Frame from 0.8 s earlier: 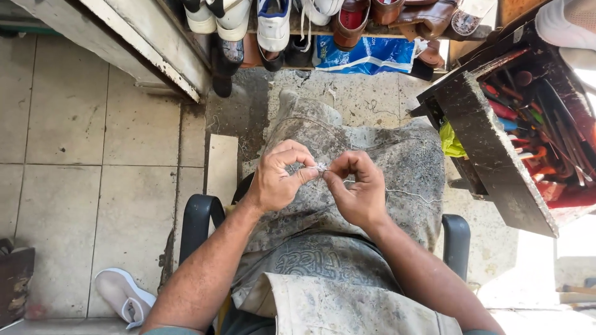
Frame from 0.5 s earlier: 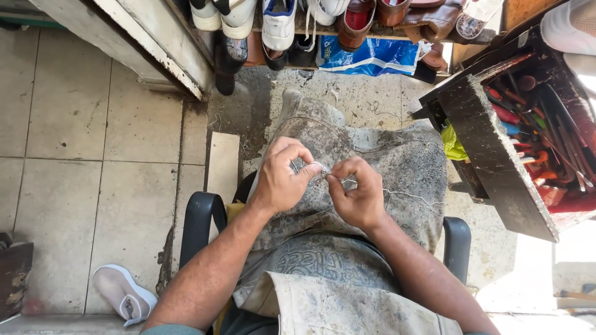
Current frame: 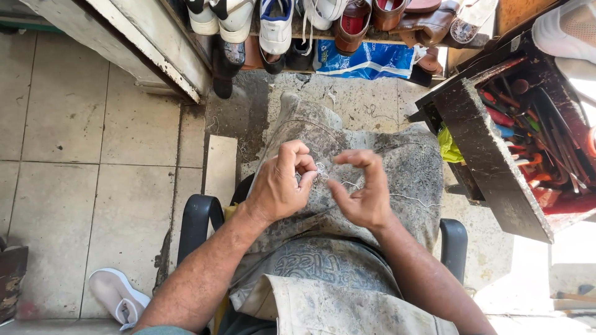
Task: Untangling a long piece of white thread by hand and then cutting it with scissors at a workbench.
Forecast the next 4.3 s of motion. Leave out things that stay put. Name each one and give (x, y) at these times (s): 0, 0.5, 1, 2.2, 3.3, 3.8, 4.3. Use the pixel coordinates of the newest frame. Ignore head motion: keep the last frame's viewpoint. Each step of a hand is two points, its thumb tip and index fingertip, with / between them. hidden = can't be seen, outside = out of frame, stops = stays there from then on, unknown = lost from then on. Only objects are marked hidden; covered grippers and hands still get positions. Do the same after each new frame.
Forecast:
white thread: (320, 172) (322, 177) (319, 175) (289, 156) hidden hidden hidden
left hand: (312, 172)/(308, 154) (316, 172)/(307, 164) (301, 162)/(301, 163) (267, 147)/(266, 146) (339, 193)/(343, 150) unknown
right hand: (329, 176)/(344, 168) (326, 178)/(324, 174) (340, 182)/(342, 180) (361, 167)/(353, 172) (515, 150)/(494, 166) unknown

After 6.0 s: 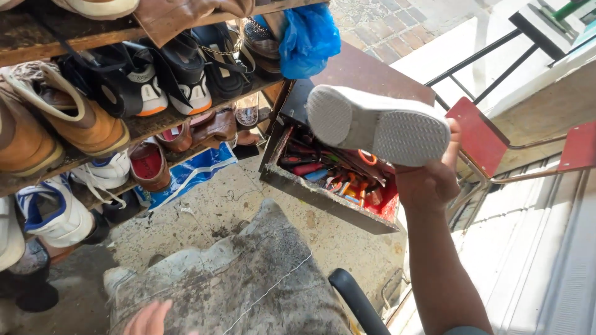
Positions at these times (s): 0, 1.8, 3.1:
beige slip-on shoe with white sole: (377, 126) (316, 111) (211, 217)
orange-handled scissors: (368, 156) (368, 156) (366, 133)
left hand: outside/(178, 300) (185, 330)/(157, 298) (222, 245)/(197, 213)
right hand: (431, 161)/(449, 123) (296, 150)/(301, 131) (361, 150)/(369, 146)

